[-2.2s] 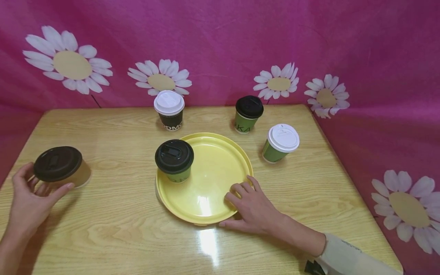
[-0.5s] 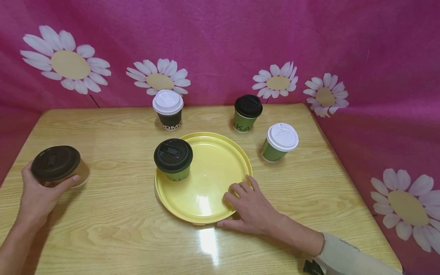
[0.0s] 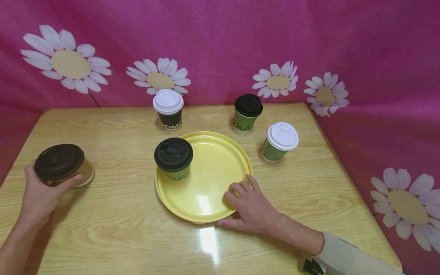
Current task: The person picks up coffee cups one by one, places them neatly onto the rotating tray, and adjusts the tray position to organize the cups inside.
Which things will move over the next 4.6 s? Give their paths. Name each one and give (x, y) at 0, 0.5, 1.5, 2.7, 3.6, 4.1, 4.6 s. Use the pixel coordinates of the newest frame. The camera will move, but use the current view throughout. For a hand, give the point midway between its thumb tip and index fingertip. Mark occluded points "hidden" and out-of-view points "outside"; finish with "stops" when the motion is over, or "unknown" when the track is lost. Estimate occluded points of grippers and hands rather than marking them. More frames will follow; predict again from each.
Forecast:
brown paper cup with black lid: (65, 167) (80, 166) (100, 176) (127, 186) (154, 191) (160, 194) (170, 195)
left hand: (74, 166) (88, 167) (108, 176) (134, 186) (160, 191) (165, 193) (174, 194)

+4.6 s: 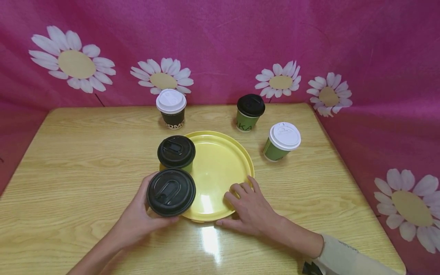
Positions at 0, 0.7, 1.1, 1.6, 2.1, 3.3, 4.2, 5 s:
brown paper cup with black lid: (172, 193) (186, 194) (186, 194) (187, 194) (188, 194) stops
left hand: (176, 192) (189, 193) (190, 193) stops

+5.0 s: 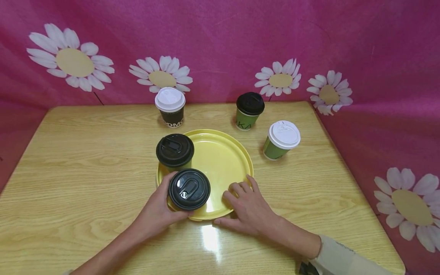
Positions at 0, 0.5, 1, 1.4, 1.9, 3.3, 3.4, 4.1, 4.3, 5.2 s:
left hand: (192, 190) (193, 190) (191, 190) (190, 189) (188, 188) (180, 183) (186, 186) (200, 196) stops

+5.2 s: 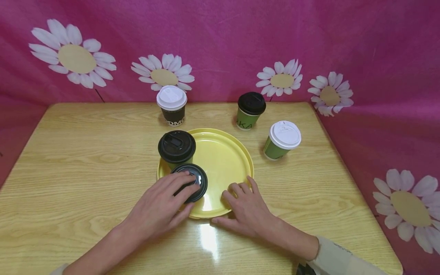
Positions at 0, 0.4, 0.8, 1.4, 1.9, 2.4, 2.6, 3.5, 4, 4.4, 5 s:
right hand: (223, 207) (223, 208) (224, 209) (231, 197) (237, 192) stops

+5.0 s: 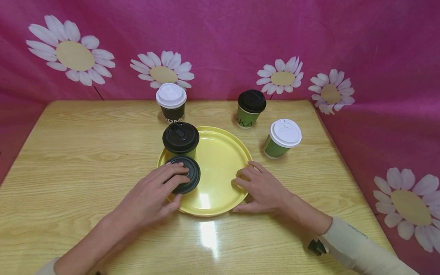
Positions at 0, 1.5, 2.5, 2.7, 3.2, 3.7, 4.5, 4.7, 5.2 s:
brown paper cup with black lid: (182, 176) (178, 170) (177, 166) (177, 165) stops
green paper cup with black lid: (181, 144) (187, 138) (190, 136) (191, 135) (193, 135) stops
left hand: (188, 186) (181, 177) (178, 175) (177, 174) (176, 172) (176, 171) stops
right hand: (236, 194) (231, 202) (226, 207) (226, 208) (224, 209) (226, 207) stops

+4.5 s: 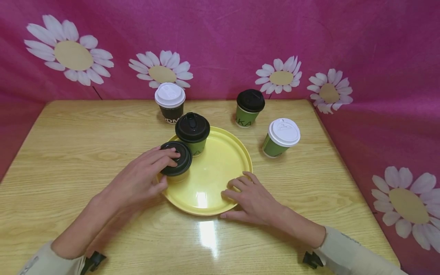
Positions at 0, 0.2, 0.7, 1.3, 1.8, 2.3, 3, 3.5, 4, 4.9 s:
left hand: (174, 170) (175, 170) (175, 167) (152, 128) (158, 120) (164, 114) (166, 111) (169, 108) (171, 106) (174, 104)

